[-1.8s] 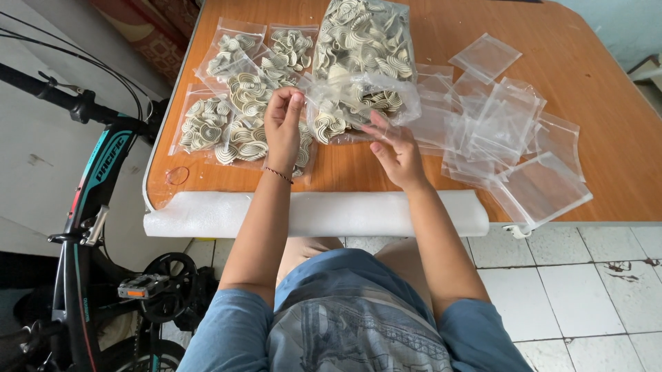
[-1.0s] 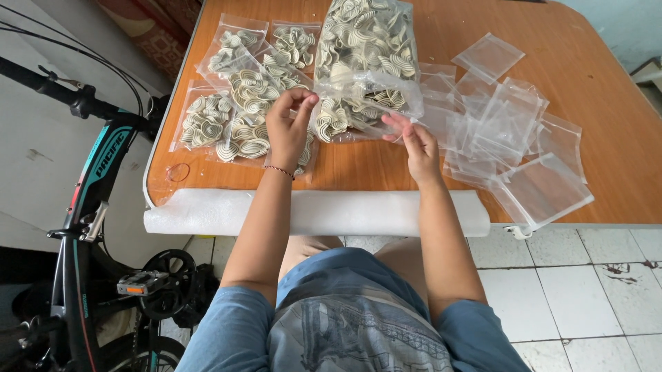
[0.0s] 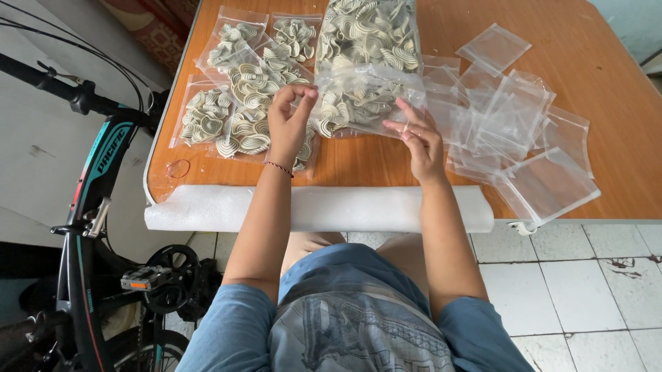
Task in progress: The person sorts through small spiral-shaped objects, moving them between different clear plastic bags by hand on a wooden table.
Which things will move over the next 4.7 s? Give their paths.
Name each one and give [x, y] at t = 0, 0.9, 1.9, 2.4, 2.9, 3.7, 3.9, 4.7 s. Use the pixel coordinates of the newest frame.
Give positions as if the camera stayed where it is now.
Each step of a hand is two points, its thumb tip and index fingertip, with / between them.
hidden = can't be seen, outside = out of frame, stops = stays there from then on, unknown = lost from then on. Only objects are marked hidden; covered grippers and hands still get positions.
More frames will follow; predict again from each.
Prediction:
small clear zip bag: [357, 107] [366, 106] [356, 112] [354, 110] [362, 106] [364, 137] [359, 141] [341, 109]
left hand: [315, 92]/[315, 96] [325, 96]/[325, 95] [312, 95]/[308, 96] [308, 96]/[307, 92] [319, 98]/[315, 90] [378, 160]/[364, 95] [380, 178]/[373, 102] [354, 126]/[331, 90]
right hand: [404, 132]/[386, 127] [409, 115]/[414, 108] [389, 133]/[381, 122] [388, 138]/[384, 125] [413, 123]/[402, 106] [399, 140]/[387, 147] [386, 151]/[377, 157] [408, 122]/[405, 110]

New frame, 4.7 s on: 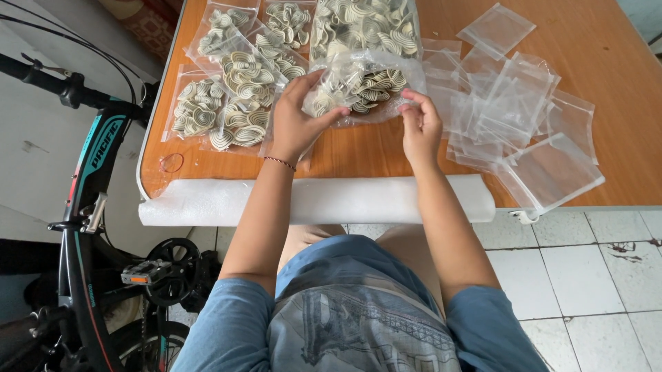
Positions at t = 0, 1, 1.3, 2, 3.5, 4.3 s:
small clear zip bag: [336, 95] [327, 93] [328, 92] [324, 94] [297, 86] [299, 86]
left hand: [350, 113]/[325, 75] [346, 107]/[323, 71] [348, 111]/[325, 74] [348, 110]/[319, 69] [332, 93]/[287, 64] [334, 92]/[292, 62]
right hand: [407, 108]/[403, 96] [331, 130]/[329, 107] [326, 124]/[342, 128] [336, 112]/[338, 94] [342, 129]/[343, 129] [338, 141]/[338, 134]

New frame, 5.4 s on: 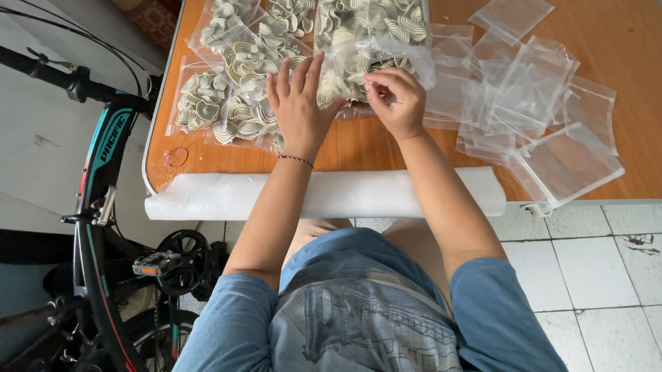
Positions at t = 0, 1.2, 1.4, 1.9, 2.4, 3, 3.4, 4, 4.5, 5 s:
small clear zip bag: [326, 85] [296, 77] [295, 77] [296, 75] [297, 75] [299, 74] [299, 76] [306, 78] [308, 82] [305, 76]
round spiral-striped chip: hidden hidden hidden hidden hidden hidden [351, 94] [374, 68] hidden hidden
left hand: [346, 94]/[318, 55] [327, 80]/[280, 50] [326, 79]/[281, 50] [327, 79]/[282, 49] [327, 79]/[283, 51] [330, 80]/[285, 50] [331, 82]/[288, 51] [348, 91]/[318, 52] [346, 104]/[327, 57] [343, 90]/[286, 53]
right hand: [369, 81]/[367, 77] [340, 116]/[329, 107] [338, 117]/[331, 111] [331, 115]/[329, 99] [329, 119]/[337, 109] [335, 112]/[334, 95] [343, 103]/[343, 97] [390, 74]/[390, 62] [359, 87]/[356, 84] [361, 88]/[360, 86]

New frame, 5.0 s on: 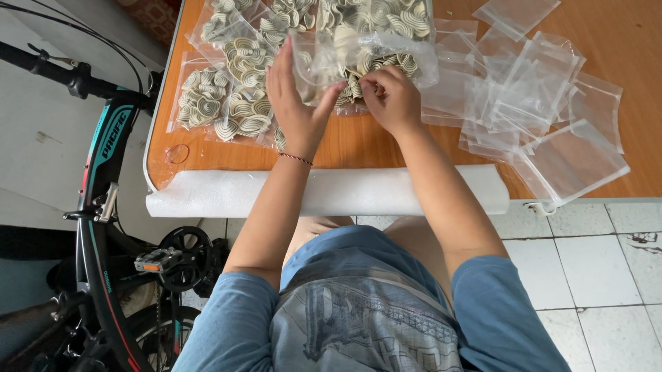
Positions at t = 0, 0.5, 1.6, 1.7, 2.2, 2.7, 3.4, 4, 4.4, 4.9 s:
small clear zip bag: [307, 70] [299, 89] [318, 107] [318, 108] [318, 119] [325, 129] [338, 135] [336, 136] [312, 114] [317, 111]
round spiral-striped chip: hidden hidden [354, 89] [355, 88] [365, 79] [384, 71] [366, 92] hidden hidden hidden
left hand: [345, 85]/[288, 46] [302, 71]/[281, 45] [270, 63]/[323, 60] [271, 62]/[324, 61] [289, 60]/[343, 77] [310, 68]/[361, 96] [338, 82]/[377, 118] [339, 83]/[374, 119] [280, 60]/[334, 72] [275, 62]/[327, 59]
right hand: [363, 82]/[362, 81] [354, 101]/[353, 98] [363, 82]/[366, 80] [365, 80]/[366, 78] [375, 69]/[375, 70] [405, 57]/[407, 55] [375, 71]/[378, 71] [381, 78]/[353, 78] [373, 80]/[364, 94] [353, 140]/[347, 126]

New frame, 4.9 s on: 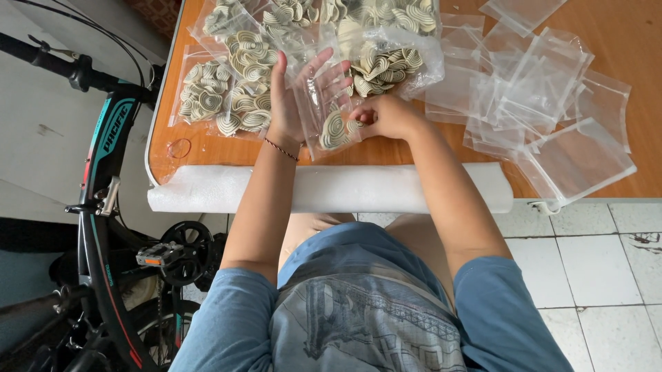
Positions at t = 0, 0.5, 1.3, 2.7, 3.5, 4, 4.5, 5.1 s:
small clear zip bag: [323, 106] [338, 114] [348, 135] [351, 136] [348, 89] [370, 69] [371, 69] [366, 77]
round spiral-striped chip: [355, 128] [369, 100] [389, 86] [346, 134] hidden hidden hidden hidden
left hand: [280, 56]/[333, 53] [305, 59]/[345, 65] [327, 76]/[360, 88] [346, 80]/[371, 91] [306, 61]/[329, 48] [353, 98]/[352, 94] [357, 95]/[360, 93] [366, 103]/[345, 96]
right hand: [357, 136]/[352, 122] [365, 116]/[362, 96] [393, 81]/[385, 63] [388, 79]/[376, 97] [365, 99]/[363, 95] [378, 82]/[375, 81] [383, 74]/[381, 76] [373, 85]/[372, 86]

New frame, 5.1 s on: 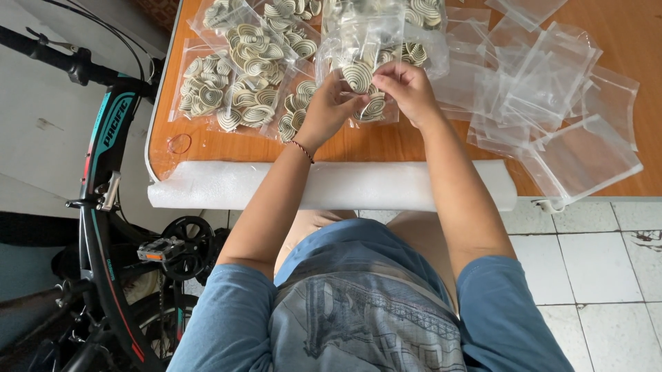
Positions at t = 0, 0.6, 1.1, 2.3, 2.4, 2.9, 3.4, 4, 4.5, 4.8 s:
small clear zip bag: [368, 70] [367, 66] [357, 75] [359, 79] [360, 80] [365, 83] [362, 79] [361, 90] [360, 85] [359, 77]
left hand: [367, 97]/[347, 91] [349, 78]/[346, 63] [351, 77]/[352, 67] [348, 79]/[351, 53] [351, 79]/[355, 64] [353, 83]/[349, 70] [360, 89]/[361, 66] [349, 80]/[357, 70] [347, 76]/[347, 57] [360, 98]/[351, 69]
right hand: [375, 79]/[374, 80] [375, 77]/[375, 67] [368, 89]/[363, 85] [361, 97]/[367, 90] [360, 93]/[363, 91] [373, 75]/[370, 76] [372, 82]/[373, 78] [365, 98]/[365, 88] [368, 87]/[368, 81] [373, 83]/[375, 81]

